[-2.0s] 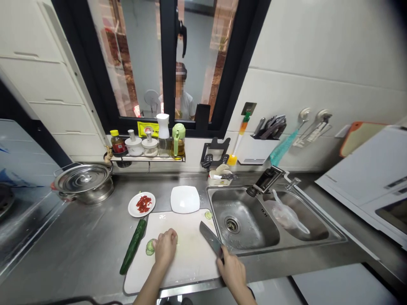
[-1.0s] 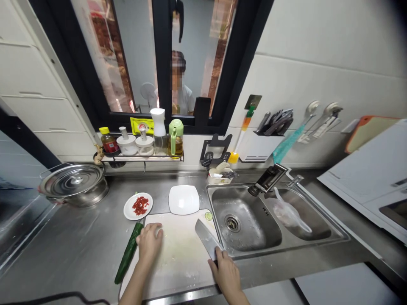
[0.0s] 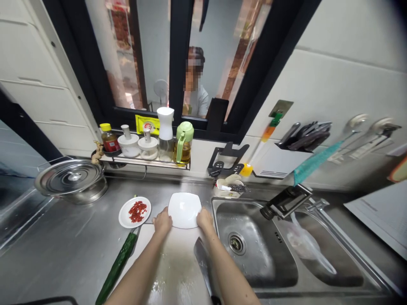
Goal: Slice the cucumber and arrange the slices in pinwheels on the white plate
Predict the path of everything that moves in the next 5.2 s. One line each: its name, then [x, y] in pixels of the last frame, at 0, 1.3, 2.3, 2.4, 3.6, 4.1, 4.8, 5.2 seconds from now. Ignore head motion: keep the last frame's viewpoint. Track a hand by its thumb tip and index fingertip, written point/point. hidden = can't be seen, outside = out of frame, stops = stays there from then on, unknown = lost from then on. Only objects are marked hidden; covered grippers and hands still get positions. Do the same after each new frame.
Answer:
white square plate: [184, 210] [175, 265] [171, 268] stops
thin cucumber slice: hidden [138, 267] [141, 267] [141, 268] [174, 273] [174, 256] [174, 246] [174, 238]
left hand: [168, 217]/[169, 208] [148, 277]/[151, 259] [137, 267]/[142, 256] [134, 269]/[141, 261] [173, 262]/[173, 254] [175, 257]/[170, 238] [173, 242]/[173, 231] [170, 240]/[175, 229]
right hand: [202, 213]/[201, 211] [201, 270]/[197, 264] [199, 275]/[196, 264] [199, 277]/[196, 265] [181, 272]/[176, 275] [178, 259]/[176, 263] [178, 247]/[176, 249] [178, 242]/[178, 242]

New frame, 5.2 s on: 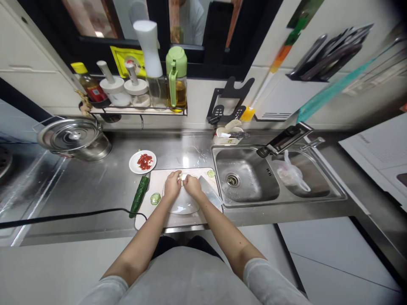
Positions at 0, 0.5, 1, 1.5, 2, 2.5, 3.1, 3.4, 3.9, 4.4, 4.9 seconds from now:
thin cucumber slice: hidden hidden hidden hidden hidden [157, 198] [156, 196] [156, 198] [156, 198] [172, 199] [177, 199]
left hand: [179, 179]/[181, 172] [179, 179]/[181, 177] [180, 179]/[181, 177] [180, 179]/[181, 177] [180, 179]/[181, 177] [154, 196]/[155, 191] [153, 200]/[153, 195] [154, 200]/[154, 195] [156, 200]/[156, 200] [171, 197]/[170, 194] [173, 194]/[176, 193]
right hand: [185, 180]/[185, 180] [183, 184]/[183, 183] [183, 185]/[184, 183] [183, 184]/[184, 183] [184, 184]/[184, 183] [201, 192]/[199, 190] [196, 198]/[193, 197] [196, 198]/[193, 197] [193, 198]/[191, 197] [176, 195]/[174, 194] [180, 195]/[181, 197]

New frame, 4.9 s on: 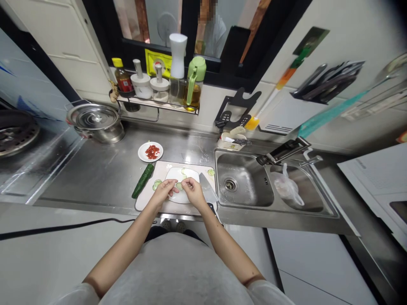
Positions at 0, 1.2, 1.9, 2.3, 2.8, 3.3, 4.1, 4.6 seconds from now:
thin cucumber slice: [179, 186] [178, 183] [182, 175] stops
left hand: [176, 180]/[178, 182] [178, 184]/[177, 177] [181, 178]/[181, 173] [181, 174]/[182, 172] [181, 174]/[181, 173] [183, 172]/[181, 173] [183, 172]/[181, 173] [171, 174]/[170, 175]
right hand: [182, 183]/[183, 185] [180, 186]/[181, 188] [186, 176]/[186, 177] [187, 173]/[186, 173] [187, 171]/[186, 172] [190, 175]/[191, 175] [188, 177]/[190, 177] [196, 178]/[197, 181]

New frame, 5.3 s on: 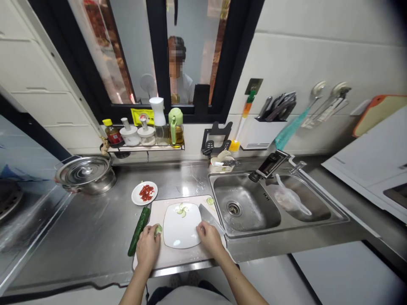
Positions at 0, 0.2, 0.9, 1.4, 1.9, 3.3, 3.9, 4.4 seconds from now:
thin cucumber slice: [158, 229] [158, 229] [159, 229] [174, 225] [180, 225] [186, 220] [195, 222] [193, 220]
left hand: [156, 233]/[157, 226] [156, 233]/[158, 228] [155, 230]/[157, 230] [174, 222]/[173, 222] [179, 225]/[178, 223] [186, 218]/[182, 212] [192, 221]/[193, 214] [192, 219]/[192, 213]
right hand: [200, 227]/[198, 231] [200, 228]/[198, 233] [196, 229]/[195, 233] [175, 227]/[175, 229] [181, 224]/[181, 227] [188, 221]/[187, 224] [197, 224]/[197, 227] [196, 224]/[195, 223]

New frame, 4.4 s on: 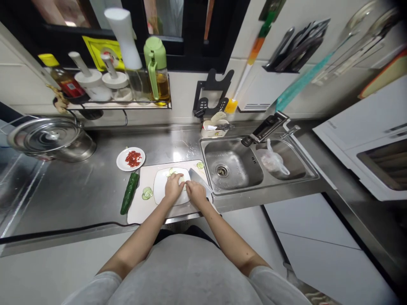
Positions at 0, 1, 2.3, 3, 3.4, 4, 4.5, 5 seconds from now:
thin cucumber slice: hidden hidden [147, 192] [163, 190] [169, 193] [169, 198] [173, 199] [183, 188]
left hand: [183, 181]/[183, 176] [179, 179]/[180, 177] [147, 194]/[147, 193] [162, 189]/[160, 186] [164, 192]/[166, 192] [165, 191]/[166, 186] [171, 197]/[170, 188] [182, 191]/[180, 186]
right hand: [187, 185]/[186, 184] [189, 187]/[187, 183] [193, 188]/[190, 185] [167, 187]/[165, 187] [170, 190]/[171, 192] [169, 193]/[170, 196] [173, 197]/[176, 200] [185, 189]/[186, 191]

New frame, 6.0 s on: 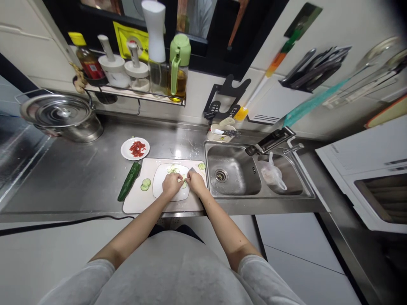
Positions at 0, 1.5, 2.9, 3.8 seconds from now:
left hand: [182, 180]/[182, 179] [183, 179]/[183, 178] [142, 178]/[141, 176] [145, 184]/[147, 181]
right hand: [187, 179]/[187, 178] [186, 184]/[186, 184] [201, 188]/[199, 186] [194, 193]/[190, 190]

